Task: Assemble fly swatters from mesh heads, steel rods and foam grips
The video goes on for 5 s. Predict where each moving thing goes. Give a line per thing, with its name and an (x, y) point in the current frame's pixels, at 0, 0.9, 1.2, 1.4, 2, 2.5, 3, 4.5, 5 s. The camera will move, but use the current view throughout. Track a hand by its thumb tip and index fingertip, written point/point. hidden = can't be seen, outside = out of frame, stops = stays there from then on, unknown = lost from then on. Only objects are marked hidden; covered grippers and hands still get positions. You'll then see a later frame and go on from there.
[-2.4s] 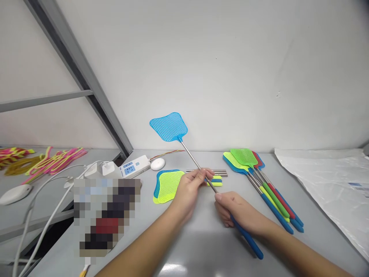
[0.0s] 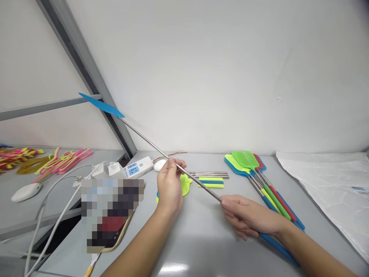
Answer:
blue telescopic fly swatter: (190, 176) (210, 185) (202, 178) (194, 173) (187, 165) (186, 165) (184, 163) (173, 161) (184, 166)
left hand: (175, 157)/(182, 165) (200, 173)/(213, 182) (196, 170)/(208, 178) (196, 170)/(206, 175) (205, 171)/(213, 177) (209, 174)/(216, 178) (219, 183)/(223, 186) (195, 167)/(196, 184) (227, 192)/(217, 212)
right hand: (222, 200)/(234, 216) (238, 208)/(254, 224) (241, 208)/(258, 225) (260, 220)/(274, 235) (275, 220)/(282, 235) (294, 231)/(292, 235) (277, 229)/(283, 240) (248, 217)/(257, 233) (245, 219)/(252, 235)

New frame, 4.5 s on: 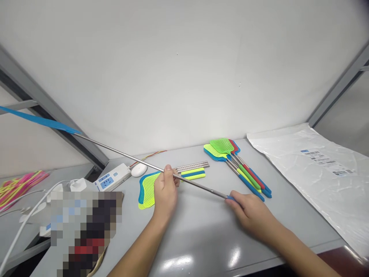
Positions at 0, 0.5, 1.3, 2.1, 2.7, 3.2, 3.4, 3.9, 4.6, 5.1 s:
blue telescopic fly swatter: (147, 165) (160, 167) (167, 173) (181, 181) (209, 186) (204, 184) (211, 187) (212, 186) (232, 167) (237, 167)
left hand: (170, 165)/(174, 182) (205, 182)/(199, 202) (166, 166)/(172, 182) (150, 166)/(162, 179) (194, 176)/(206, 182) (172, 168)/(175, 164) (186, 171)/(187, 166) (189, 171)/(191, 169) (189, 173)/(190, 173) (183, 173)/(185, 176)
right hand: (228, 199)/(237, 210) (224, 202)/(233, 213) (226, 201)/(237, 212) (225, 202)/(236, 213) (225, 199)/(236, 210) (225, 199)/(235, 210) (225, 198)/(235, 210) (226, 198)/(226, 196) (239, 181)/(239, 180) (241, 164)/(245, 169)

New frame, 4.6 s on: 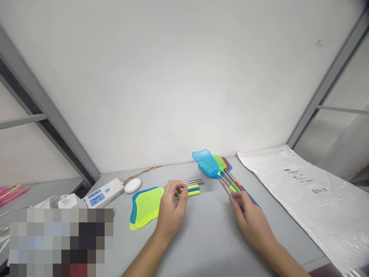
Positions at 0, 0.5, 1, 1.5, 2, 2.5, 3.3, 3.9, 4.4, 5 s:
blue telescopic fly swatter: (225, 185) (230, 184) (233, 181) stops
neon yellow mesh head: (148, 206) (148, 206) (148, 206) (148, 206) (152, 208) (151, 210) (183, 235) stops
neon yellow foam grip: (192, 193) (192, 193) (192, 193) (189, 198) (193, 200) (192, 202) (204, 184) (201, 193) (201, 194) (199, 196)
steel telescopic rod: hidden hidden hidden hidden hidden hidden (181, 184) (184, 184) (184, 178) (165, 184)
left hand: (186, 189)/(187, 190) (180, 189)/(182, 192) (173, 189)/(172, 188) (175, 211)/(169, 187) (172, 200)/(169, 198) (168, 197)/(166, 198) (200, 205)/(202, 209) (166, 184)/(167, 185) (167, 176)/(168, 179) (135, 175)/(141, 177)
right hand: (232, 198)/(233, 197) (234, 182)/(237, 186) (207, 189)/(209, 187) (192, 202)/(192, 198) (193, 202)/(195, 200) (192, 203)/(194, 202) (197, 182)/(201, 186) (194, 194)/(201, 198) (194, 194)/(201, 199) (193, 197)/(200, 202)

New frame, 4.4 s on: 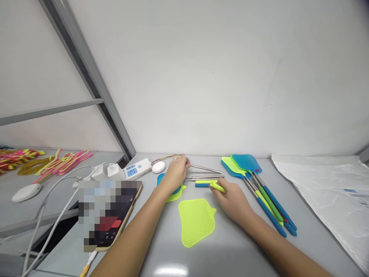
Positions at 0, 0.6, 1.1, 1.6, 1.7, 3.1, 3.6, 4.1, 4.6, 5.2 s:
neon yellow foam grip: (220, 189) (217, 190) (217, 191) (218, 192) (219, 192) (230, 189) (237, 191) stops
steel telescopic rod: (204, 168) (185, 171) (191, 173) (200, 172) (202, 172) (245, 172) (251, 172) (249, 172) (247, 173) (250, 175)
left hand: (188, 163)/(189, 166) (161, 157)/(165, 160) (167, 156)/(170, 159) (199, 165)/(203, 171) (201, 165)/(206, 171) (214, 177)/(217, 171) (219, 182)/(223, 181) (218, 182)/(221, 181) (218, 182)/(221, 181) (225, 189)/(230, 191)
right hand: (213, 187)/(220, 194) (211, 189)/(218, 196) (210, 190)/(217, 198) (209, 189)/(215, 200) (210, 188)/(214, 200) (235, 167)/(232, 177) (245, 158)/(243, 178) (241, 159)/(246, 179) (238, 161)/(240, 179) (242, 163)/(242, 181)

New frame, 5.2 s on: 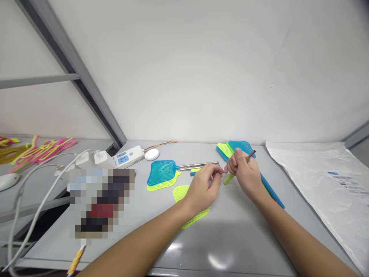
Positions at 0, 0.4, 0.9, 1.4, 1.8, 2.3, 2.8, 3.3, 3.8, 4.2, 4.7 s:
neon yellow mesh head: (191, 208) (191, 208) (191, 208) (191, 208) (191, 208) (191, 208) (194, 212) (198, 215) (200, 213) stops
neon yellow foam grip: (230, 177) (232, 176) (231, 182) (231, 175) (233, 174) (237, 167) (240, 162) (250, 156) (245, 157) (246, 156) (248, 156)
steel telescopic rod: (246, 160) (259, 158) (241, 162) (244, 153) (247, 153) (213, 166) (212, 174) (227, 171) (221, 177) stops
left hand: (220, 175)/(225, 176) (229, 188)/(223, 186) (228, 194)/(219, 200) (225, 188)/(217, 195) (227, 188)/(219, 194) (214, 193)/(212, 186) (219, 207)/(211, 199) (220, 190)/(207, 192) stops
right hand: (238, 148)/(237, 166) (257, 141)/(256, 157) (238, 148)/(243, 158) (243, 148)/(233, 159) (246, 148)/(235, 159) (216, 170)/(223, 177) (218, 172)/(216, 175) (224, 163)/(236, 173) (226, 167)/(225, 173) (228, 166)/(227, 173) (227, 166)/(228, 173)

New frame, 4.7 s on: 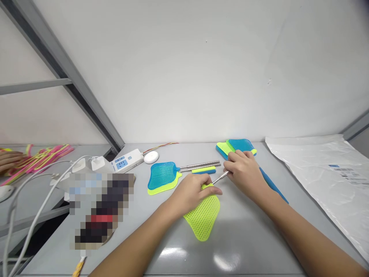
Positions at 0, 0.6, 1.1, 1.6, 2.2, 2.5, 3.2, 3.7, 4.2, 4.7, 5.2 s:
neon yellow mesh head: (202, 214) (195, 214) (183, 213) (179, 209) (184, 168) (187, 165) (188, 169) (186, 171) (189, 170) (171, 161) (173, 146)
neon yellow foam grip: (249, 154) (250, 160) (239, 163) (243, 166) (254, 168) (258, 167) (262, 179) (263, 179) (264, 181) (235, 182) (210, 184)
steel telescopic rod: (223, 175) (223, 178) (212, 184) (210, 184) (220, 167) (221, 166) (218, 173) (216, 173) (218, 174) (204, 172) (199, 173)
left hand: (223, 191)/(209, 194) (214, 183)/(207, 194) (203, 176)/(201, 184) (203, 174)/(197, 178) (173, 145)/(169, 143) (189, 155)/(189, 155) (194, 159)/(195, 161) (191, 160)/(193, 162) (195, 161)/(195, 162) (173, 150)/(170, 145) (187, 155)/(200, 158)
right hand: (229, 165)/(230, 172) (230, 172)/(228, 179) (210, 187)/(216, 184) (206, 186)/(214, 183) (215, 169)/(222, 172) (217, 168)/(224, 170) (212, 177)/(226, 179) (211, 176)/(223, 181) (212, 177)/(225, 181) (214, 176)/(215, 178) (206, 181)/(202, 184)

